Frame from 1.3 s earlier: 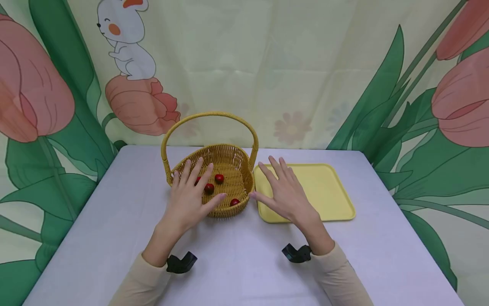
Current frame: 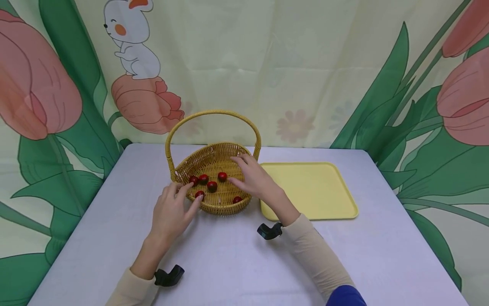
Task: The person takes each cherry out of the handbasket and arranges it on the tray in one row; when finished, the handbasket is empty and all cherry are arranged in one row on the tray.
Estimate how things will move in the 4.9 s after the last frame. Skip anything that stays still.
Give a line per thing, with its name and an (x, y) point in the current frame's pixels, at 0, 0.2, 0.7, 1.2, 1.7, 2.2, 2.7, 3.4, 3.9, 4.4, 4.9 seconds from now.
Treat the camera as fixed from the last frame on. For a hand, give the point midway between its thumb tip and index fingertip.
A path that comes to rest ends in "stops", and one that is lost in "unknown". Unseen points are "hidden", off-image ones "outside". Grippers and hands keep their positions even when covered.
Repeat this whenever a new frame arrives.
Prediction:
dark red cherry: (222, 177) (222, 177) (222, 177) (222, 177) (222, 177) (224, 170) (239, 167) (267, 157) (267, 167) (265, 173) (265, 173)
right hand: (232, 169) (229, 170) (221, 171) (218, 175) (221, 180) (222, 174) (238, 170) (266, 160) (267, 168) (266, 174) (267, 168)

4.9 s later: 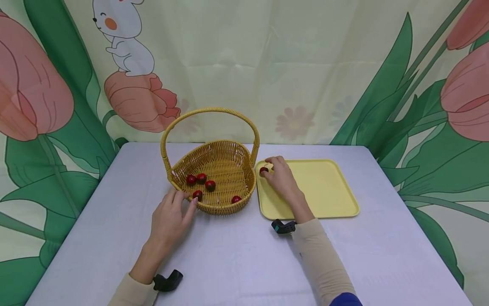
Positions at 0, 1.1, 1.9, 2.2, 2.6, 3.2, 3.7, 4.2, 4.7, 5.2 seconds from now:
red cherry: (210, 185) (210, 185) (210, 185) (210, 185) (213, 185) (217, 169) (240, 166) (260, 161) (273, 159) (278, 167)
right hand: (266, 166) (234, 164) (209, 179) (210, 185) (212, 188) (215, 173) (240, 169) (260, 163) (272, 160) (278, 167)

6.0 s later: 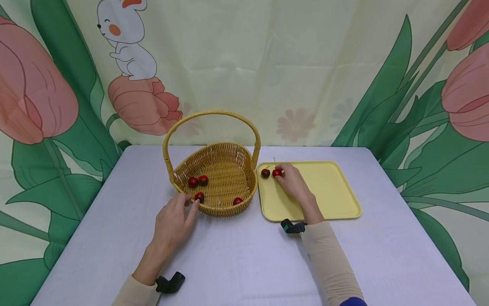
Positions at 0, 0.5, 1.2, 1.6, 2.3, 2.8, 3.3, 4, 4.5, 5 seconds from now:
red cherry: (238, 201) (238, 201) (238, 201) (238, 201) (238, 201) (238, 201) hidden hidden (225, 191) (225, 188)
right hand: (279, 173) (280, 171) (279, 159) (271, 156) (241, 164) (231, 180) (229, 191) (228, 199) (224, 193) (225, 191)

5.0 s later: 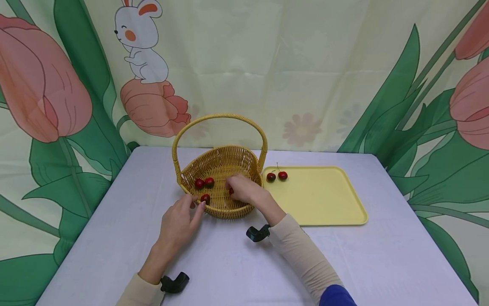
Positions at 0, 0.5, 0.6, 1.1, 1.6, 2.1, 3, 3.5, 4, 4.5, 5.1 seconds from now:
red cherry: (231, 190) (230, 186) (230, 184) (241, 177) (255, 170) (264, 165) (267, 166) (277, 161) (290, 160) (296, 167) (296, 174)
right hand: (231, 193) (226, 191) (226, 189) (237, 179) (252, 173) (261, 167) (263, 168) (274, 162) (290, 158) (297, 167) (297, 174)

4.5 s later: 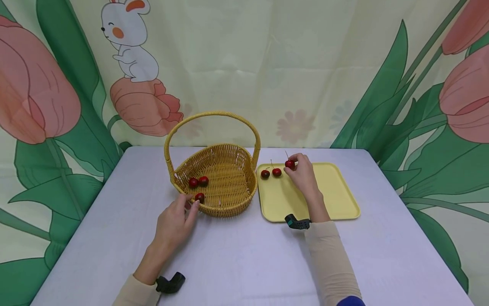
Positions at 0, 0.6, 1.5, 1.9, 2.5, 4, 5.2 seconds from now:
right hand: (290, 164) (291, 171) (293, 164) (291, 157) (285, 153) (261, 159) (203, 188)

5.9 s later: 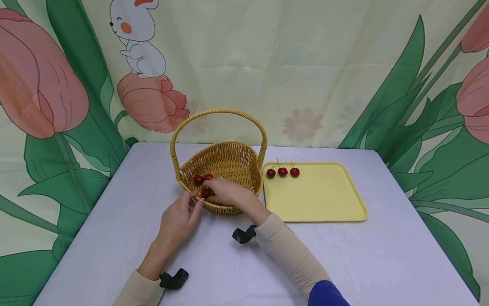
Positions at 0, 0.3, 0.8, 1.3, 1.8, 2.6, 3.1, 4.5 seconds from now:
red cherry: (206, 193) (213, 184) (229, 174) (246, 170) (259, 165) (279, 157) (289, 155) (307, 171)
right hand: (206, 196) (214, 187) (228, 178) (246, 173) (256, 169) (277, 159) (288, 157) (309, 169)

